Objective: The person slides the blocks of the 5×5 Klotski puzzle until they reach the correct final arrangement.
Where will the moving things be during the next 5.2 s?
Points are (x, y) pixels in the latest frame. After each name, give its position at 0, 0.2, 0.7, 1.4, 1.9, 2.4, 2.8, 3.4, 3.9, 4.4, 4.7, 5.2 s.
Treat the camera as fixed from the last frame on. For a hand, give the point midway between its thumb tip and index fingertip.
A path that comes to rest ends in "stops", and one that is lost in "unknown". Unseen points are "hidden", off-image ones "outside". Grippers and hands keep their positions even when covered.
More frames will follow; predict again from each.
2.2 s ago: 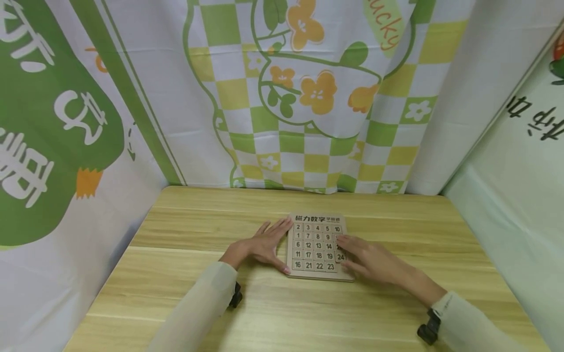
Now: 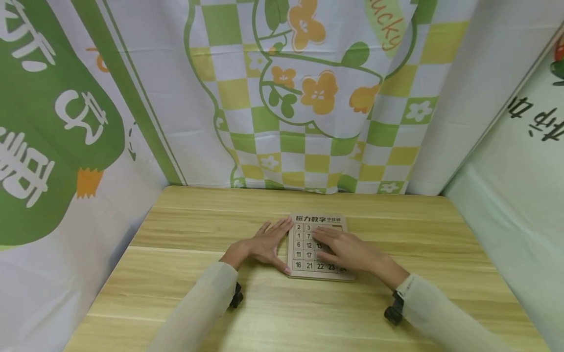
number 16 tile: (299, 265) (299, 265) (299, 265) (299, 265) (299, 265) (299, 265) (298, 264) (299, 254) stops
right hand: (317, 242) (309, 241) (303, 240) (315, 240) (313, 249) (308, 273) (307, 282) (306, 271) (308, 273) (333, 275) (350, 277) (354, 280)

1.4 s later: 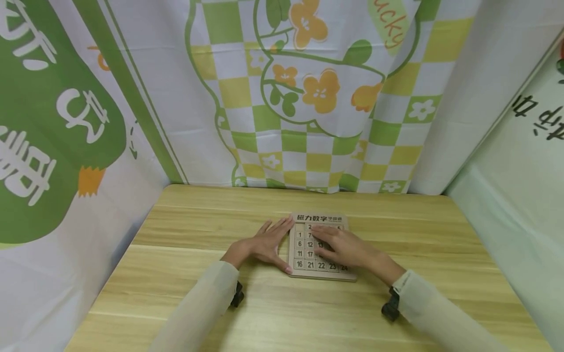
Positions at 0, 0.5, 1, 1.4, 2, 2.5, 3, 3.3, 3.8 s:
right hand: (316, 239) (315, 249) (309, 273) (308, 282) (307, 271) (310, 272) (334, 274) (351, 276) (356, 280)

